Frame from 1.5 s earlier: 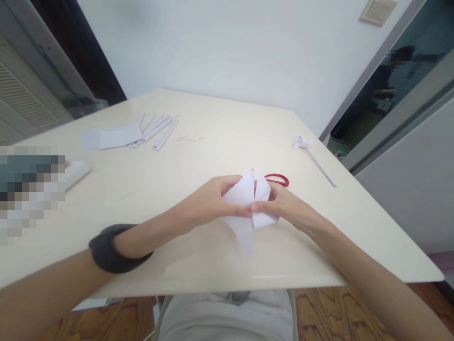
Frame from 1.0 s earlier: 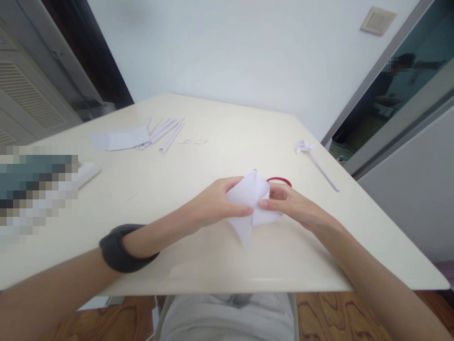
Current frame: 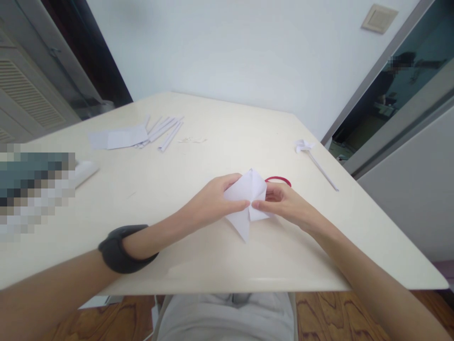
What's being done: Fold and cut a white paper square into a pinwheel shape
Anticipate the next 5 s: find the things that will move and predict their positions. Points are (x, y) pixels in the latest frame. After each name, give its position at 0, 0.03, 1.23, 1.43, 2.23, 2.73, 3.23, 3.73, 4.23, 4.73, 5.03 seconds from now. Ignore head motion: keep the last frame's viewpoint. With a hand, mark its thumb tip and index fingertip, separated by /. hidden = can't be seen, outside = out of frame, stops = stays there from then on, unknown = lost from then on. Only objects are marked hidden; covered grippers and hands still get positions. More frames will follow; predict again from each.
left hand: (248, 200)/(252, 195) (248, 201)/(252, 195) (250, 200)/(255, 192) (251, 201)/(254, 193) (252, 199)/(251, 194) (251, 202)/(253, 190) (248, 203)/(250, 193) (251, 197)/(254, 186) (250, 198)/(253, 187) (249, 199)/(251, 191) (248, 198)/(251, 191)

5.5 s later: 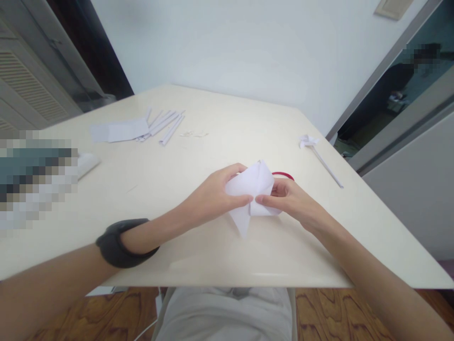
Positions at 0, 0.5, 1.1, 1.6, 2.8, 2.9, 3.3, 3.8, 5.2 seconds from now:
white paper pinwheel being folded: (252, 194) (250, 196) (257, 194) (261, 184) (259, 184) (258, 184) (257, 183) (257, 184) (260, 181)
left hand: (252, 195)/(255, 183) (248, 178)/(250, 176) (245, 186)/(256, 192) (243, 183)/(264, 179) (256, 185)/(253, 192) (256, 185)/(252, 192) (254, 184)/(249, 192) (255, 184)/(253, 188) (255, 184)/(253, 171)
right hand: (258, 202)/(247, 194) (257, 200)/(248, 198) (257, 196)/(253, 198) (263, 185)/(258, 183) (262, 186)/(257, 185) (261, 187)/(256, 184) (259, 188)/(254, 185) (258, 188)/(252, 183) (263, 180)/(257, 179)

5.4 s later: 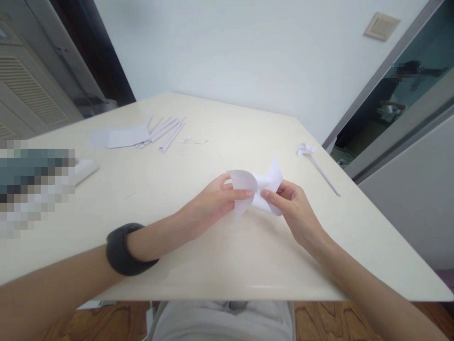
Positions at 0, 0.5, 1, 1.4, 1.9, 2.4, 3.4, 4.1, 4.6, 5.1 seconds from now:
white paper pinwheel being folded: (256, 190) (254, 193) (252, 194) (251, 193) (251, 197) (246, 201) (247, 201) (248, 189) (249, 189) (250, 197)
left hand: (254, 192)/(255, 178) (256, 193)/(247, 171) (253, 197)/(247, 175) (252, 198)/(251, 184) (249, 203)/(252, 197) (248, 202)/(253, 199) (253, 202)/(251, 197) (240, 193)/(249, 190) (243, 191)/(249, 190) (248, 199)/(253, 194)
right hand: (262, 191)/(257, 189) (259, 194)/(254, 191) (256, 197)/(253, 195) (265, 190)/(264, 180) (278, 184)/(275, 184) (264, 202)/(254, 203) (254, 201)/(255, 200) (276, 179)/(271, 195) (268, 199)/(273, 208) (259, 196)/(262, 201)

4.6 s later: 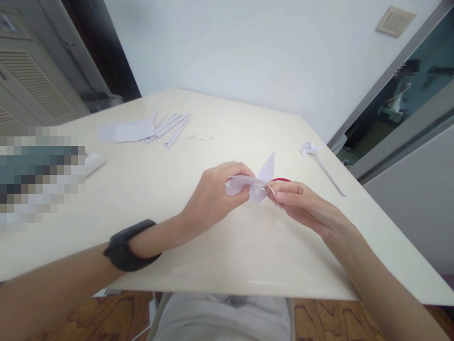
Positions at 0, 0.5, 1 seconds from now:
left hand: (249, 187)/(255, 186) (254, 196)/(258, 190) (254, 195)/(259, 188)
right hand: (274, 196)/(279, 205) (264, 192)/(267, 198) (262, 192)/(267, 199)

